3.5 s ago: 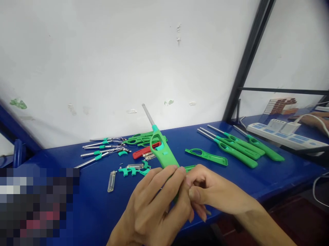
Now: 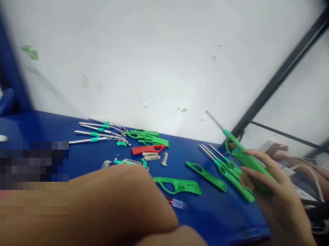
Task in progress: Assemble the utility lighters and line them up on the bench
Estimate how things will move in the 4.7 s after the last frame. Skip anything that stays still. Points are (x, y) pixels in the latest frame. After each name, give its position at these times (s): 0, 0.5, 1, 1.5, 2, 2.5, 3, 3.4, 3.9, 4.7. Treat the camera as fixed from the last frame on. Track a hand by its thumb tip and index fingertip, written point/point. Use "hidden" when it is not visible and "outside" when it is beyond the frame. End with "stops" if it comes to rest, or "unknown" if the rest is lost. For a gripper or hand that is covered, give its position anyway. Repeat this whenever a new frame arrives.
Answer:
assembled green utility lighter: (246, 159) (239, 167) (223, 166) (226, 171) stops
green lighter casing half, open side up: (178, 185) (178, 185) (178, 185) (178, 185) (178, 186) (180, 183) (185, 179) (172, 201) (182, 218) (181, 218)
metal lighter nozzle with wires: (94, 139) (94, 139) (94, 139) (94, 139) (94, 139) (96, 132) (100, 117) (127, 197) (143, 222) (144, 216)
right hand: (248, 166)/(249, 154) (235, 172)/(224, 165) (222, 174)/(213, 168) (207, 175)/(202, 168) (187, 197)/(182, 183) (187, 189)/(182, 180) (193, 188)/(187, 181) (183, 215)/(173, 201) (188, 228)/(180, 207) (187, 226)/(180, 207)

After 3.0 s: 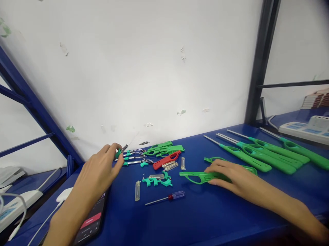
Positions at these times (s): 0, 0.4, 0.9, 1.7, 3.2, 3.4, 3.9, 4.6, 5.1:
green lighter casing half, open side up: (206, 177) (199, 200) (213, 215) (212, 214) (209, 212) stops
metal lighter nozzle with wires: (118, 154) (148, 206) (170, 222) (171, 218) (172, 216) (173, 216) (172, 216) stops
left hand: (121, 155)/(121, 153) (150, 208)/(155, 197) (169, 223)/(178, 215) (165, 221)/(178, 211) (160, 224)/(177, 210) (160, 224)/(177, 209) (163, 223)/(178, 208) (160, 183)/(162, 183) (161, 182)/(165, 183)
right hand: (211, 184)/(206, 178) (205, 211)/(196, 201) (214, 222)/(206, 204) (214, 220)/(205, 205) (206, 204)/(201, 204) (209, 208)/(206, 212) (208, 210)/(204, 209) (207, 212)/(207, 213) (209, 207)/(207, 210)

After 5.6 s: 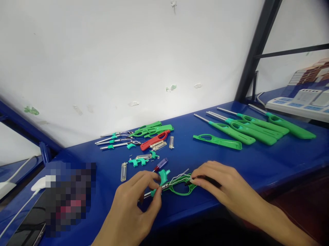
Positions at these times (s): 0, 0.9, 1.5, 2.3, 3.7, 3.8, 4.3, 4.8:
green lighter casing half, open side up: (191, 183) (191, 183) (193, 184) (194, 179) (195, 176) (195, 176) (200, 181) (196, 181)
metal lighter nozzle with wires: (155, 192) (156, 194) (157, 194) (158, 194) (157, 192) (157, 192) (158, 189) (157, 184)
teal plastic trigger: (163, 178) (175, 184) (181, 186) (185, 186) (189, 189) (190, 189) (187, 183) (184, 181)
left hand: (157, 186)/(160, 196) (162, 194)/(178, 184) (170, 189)/(176, 186) (174, 186)/(181, 184) (172, 190)/(185, 183) (172, 190)/(186, 184) (172, 185)/(181, 179) (165, 182)/(179, 176)
right hand: (193, 180)/(192, 182) (193, 181)/(192, 184) (193, 178)/(190, 181) (193, 184)/(195, 185) (196, 188)/(201, 191) (196, 188)/(200, 192) (195, 186)/(193, 180) (195, 180)/(189, 179)

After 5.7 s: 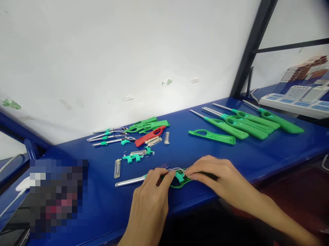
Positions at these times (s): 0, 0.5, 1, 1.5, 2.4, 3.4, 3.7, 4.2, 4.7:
left hand: (160, 179)/(175, 171) (159, 178)/(173, 171) (160, 176)/(173, 171) (164, 176)/(175, 172) (161, 175)/(172, 170) (160, 175)/(172, 172) (158, 177)/(172, 172) (172, 180)/(175, 174) (172, 179)/(175, 176)
right hand: (190, 174)/(185, 177) (190, 175)/(183, 178) (191, 174)/(183, 176) (191, 175)/(184, 176) (181, 184)/(174, 174) (181, 181)/(174, 173) (189, 181)/(182, 170) (193, 176)/(188, 182) (193, 182)/(190, 184)

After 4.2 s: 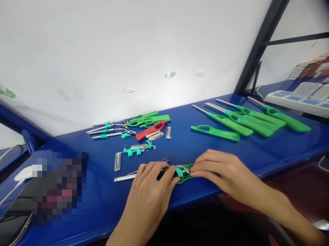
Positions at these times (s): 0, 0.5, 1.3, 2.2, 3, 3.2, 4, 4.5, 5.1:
left hand: (174, 174)/(177, 169) (174, 173)/(177, 170) (175, 174)/(178, 169) (174, 175)/(177, 170) (175, 174)/(178, 170) (175, 174)/(177, 171) (150, 174)/(159, 173) (148, 175)/(161, 172) (155, 173)/(162, 174)
right hand: (196, 171)/(190, 177) (195, 177)/(192, 179) (191, 171)/(190, 174) (190, 171)/(190, 175) (190, 172)/(190, 177) (191, 179)/(191, 183) (197, 172)/(189, 172) stops

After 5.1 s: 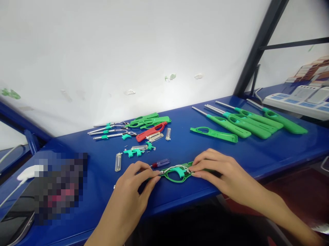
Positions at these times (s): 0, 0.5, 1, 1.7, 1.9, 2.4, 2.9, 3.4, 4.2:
green lighter casing cover half: (214, 134) (214, 134) (214, 133) (213, 136) (213, 137) (212, 140) (211, 139) (211, 139) (221, 139)
small clear fuel tank: (168, 134) (168, 134) (168, 134) (168, 134) (168, 134) (168, 134) (168, 134) (170, 137) (176, 144)
left hand: (155, 173)/(162, 175) (154, 175)/(160, 174) (157, 173)/(165, 167) (155, 174)/(164, 167) (155, 173)/(164, 168) (135, 161)/(143, 156) (138, 149)/(145, 149) (174, 140)/(172, 134) (160, 133)/(167, 131)
right hand: (195, 172)/(190, 173) (211, 145)/(208, 144) (223, 123)/(218, 120) (213, 139)/(209, 130) (213, 141)/(207, 132) (212, 143)/(207, 134) (211, 143)/(207, 136) (211, 143)/(207, 137) (177, 148)/(178, 150)

